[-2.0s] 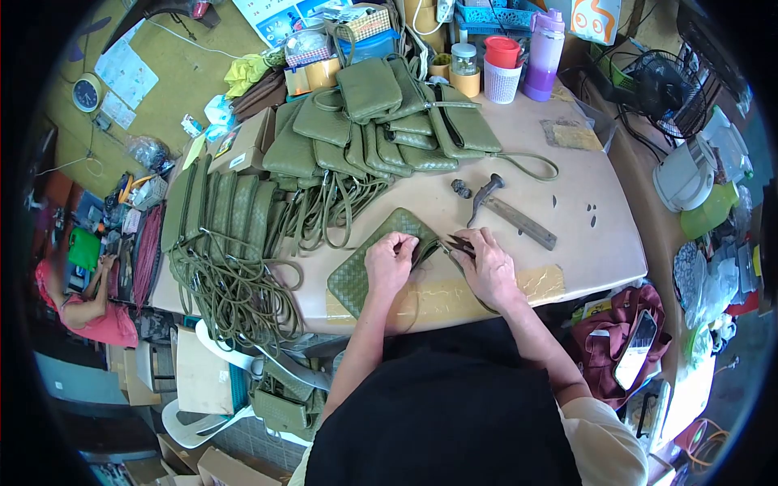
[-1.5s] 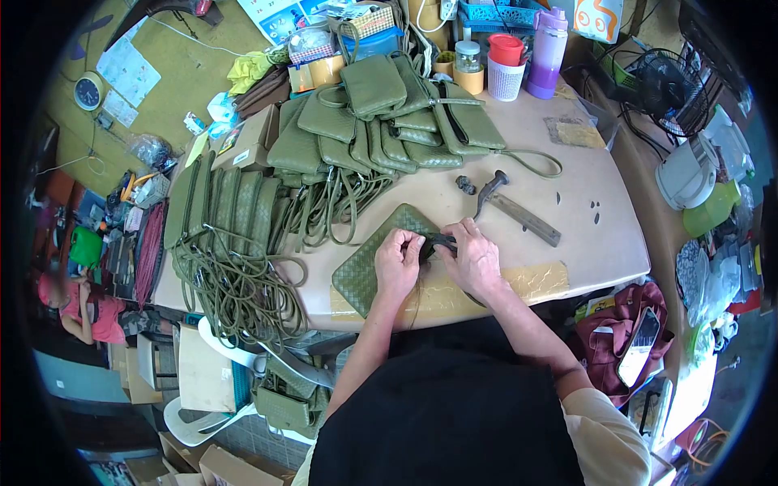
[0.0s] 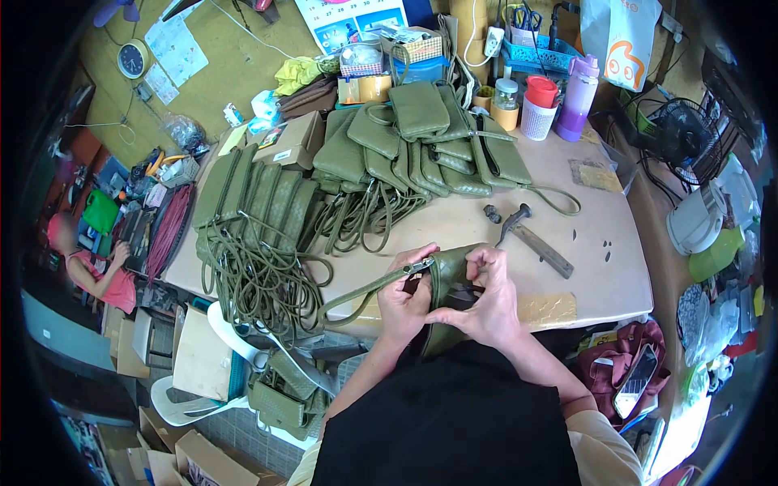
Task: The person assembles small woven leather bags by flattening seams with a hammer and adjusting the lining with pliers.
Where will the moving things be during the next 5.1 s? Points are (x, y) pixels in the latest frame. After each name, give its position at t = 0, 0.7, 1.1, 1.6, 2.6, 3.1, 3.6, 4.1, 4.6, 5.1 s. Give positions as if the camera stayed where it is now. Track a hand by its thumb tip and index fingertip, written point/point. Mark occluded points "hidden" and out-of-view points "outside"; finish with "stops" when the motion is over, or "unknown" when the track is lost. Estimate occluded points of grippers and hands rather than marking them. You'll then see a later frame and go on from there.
green woven leather pouch: (446, 292) (447, 323) (448, 323) (456, 327) (454, 328) (457, 322) stops
black thread snips: (464, 294) (467, 286) (471, 282) (485, 271) (462, 283) (479, 271) (478, 264) (471, 272) (478, 275) (481, 277)
left hand: (426, 274)/(431, 249) (428, 282)/(435, 275) (425, 275)/(422, 271) (449, 291)/(451, 275) (441, 270)/(439, 279) (426, 277)/(417, 264) (437, 290)/(443, 283) (435, 275)/(433, 279) (438, 293)/(444, 280) (444, 289)/(449, 285)
right hand: (427, 316)/(472, 258) (461, 289)/(454, 277) (456, 286)/(455, 277) (464, 278)/(462, 283) (460, 291)/(464, 278) (459, 277)/(465, 275) (460, 272)/(462, 280) (458, 287)/(473, 258) (464, 285)/(468, 279) (464, 283)/(469, 273)

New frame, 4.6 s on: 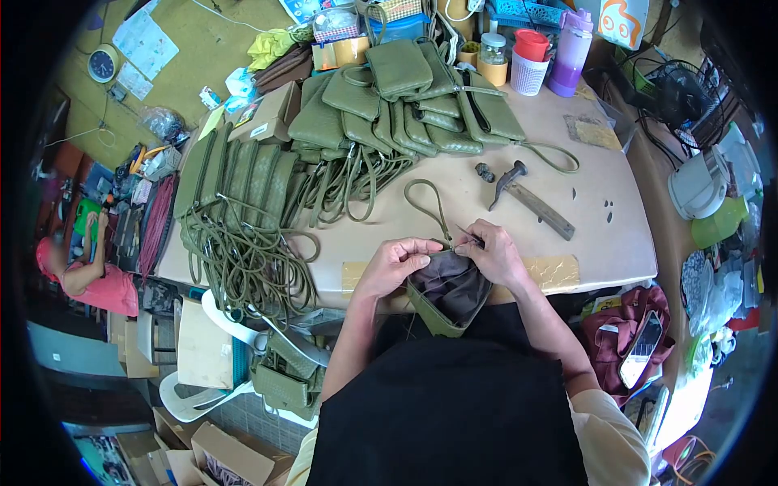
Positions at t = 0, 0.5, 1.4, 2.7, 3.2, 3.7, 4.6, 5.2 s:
green woven leather pouch: (449, 292) (451, 291) (450, 288) (449, 293) (455, 242) (455, 245) (449, 253) (450, 257)
black thread snips: (473, 239) (476, 241) (484, 246) (494, 258) (492, 362) (510, 217) (497, 218) (495, 214)
left hand: (430, 261)/(437, 246) (437, 256)/(441, 251) (421, 239)/(421, 247) (462, 287)/(447, 253) (432, 250)/(411, 218) (436, 255)/(412, 229) (415, 237)/(410, 233) (428, 254)/(411, 221)
right hand: (458, 250)/(462, 243) (458, 248)/(463, 237) (464, 246)/(480, 234) (470, 277)/(465, 266) (459, 390)/(453, 383) (482, 221)/(488, 217) (472, 219)/(481, 214) (472, 213)/(480, 215)

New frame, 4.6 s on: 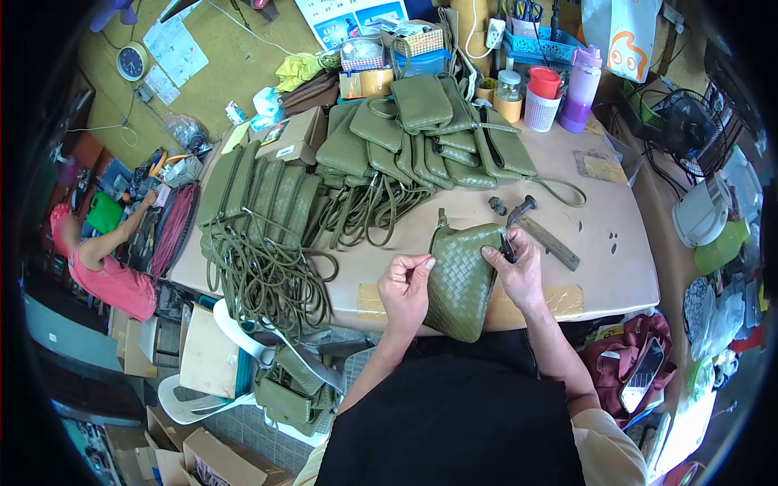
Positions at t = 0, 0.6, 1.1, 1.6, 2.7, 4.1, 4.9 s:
green woven leather pouch: (462, 279) (462, 283) (458, 289) (440, 259) (449, 304) (439, 291) (450, 298)
black thread snips: (507, 248) (506, 245) (496, 246) (460, 270) (472, 270) (465, 280) (501, 272)
left hand: (432, 263)/(427, 259) (443, 279)/(429, 248) (423, 268)/(424, 276) (424, 275)/(420, 281) (448, 287)/(435, 262) (419, 270)/(425, 273) (465, 279)/(463, 276)
right hand: (485, 248)/(493, 244) (485, 244)/(491, 245) (479, 242)/(493, 234) (455, 280)/(459, 260) (459, 269)/(464, 264) (429, 296)/(455, 259) (476, 281)/(470, 271)

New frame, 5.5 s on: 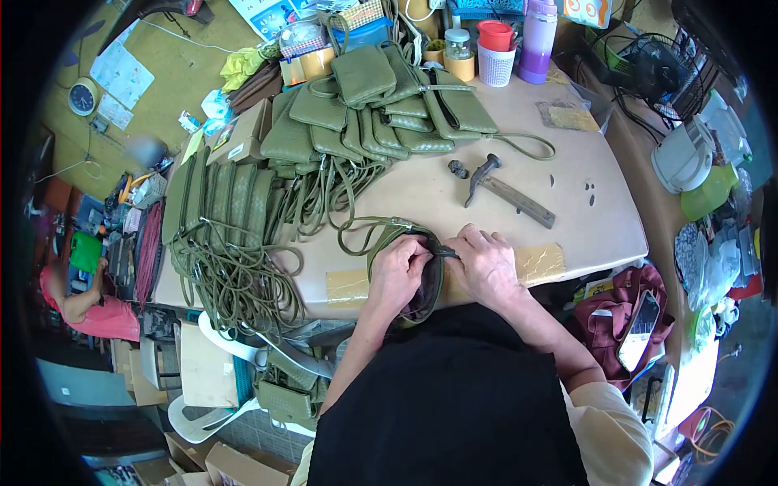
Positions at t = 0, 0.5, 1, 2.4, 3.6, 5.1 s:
green woven leather pouch: (416, 277) (399, 270) (407, 272) (408, 246) (431, 302) (397, 270)
black thread snips: (447, 253) (492, 241) (455, 231) (470, 220) hidden (468, 208)
left hand: (426, 255)/(423, 252) (297, 308)/(288, 302) (383, 301)/(376, 286) (368, 279)/(348, 241) (402, 263)/(402, 263) (326, 257)/(328, 247)
right hand: (452, 261)/(452, 246) (474, 248)/(480, 230) (432, 248)/(432, 232) (461, 213)/(473, 217) (421, 259)/(416, 249) (444, 249)/(453, 232)

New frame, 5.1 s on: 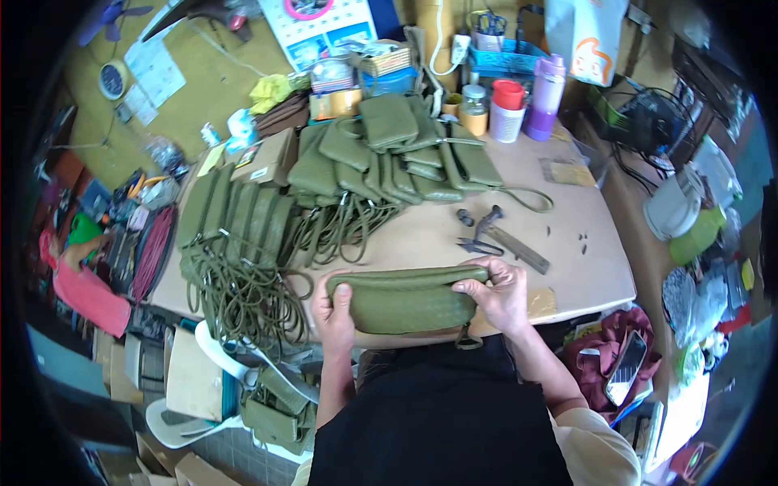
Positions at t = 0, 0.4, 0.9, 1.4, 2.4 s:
green woven leather pouch: (407, 300) (437, 302) (415, 308) (413, 315) (459, 320)
left hand: (345, 282)/(346, 274) (363, 272)/(359, 262) (420, 288)/(393, 299) (373, 266)/(393, 269) (423, 292)/(424, 302)
right hand: (452, 284)/(461, 270) (458, 259)/(465, 267) (421, 283)/(425, 276) (432, 317)/(420, 269) (435, 312)/(430, 289)

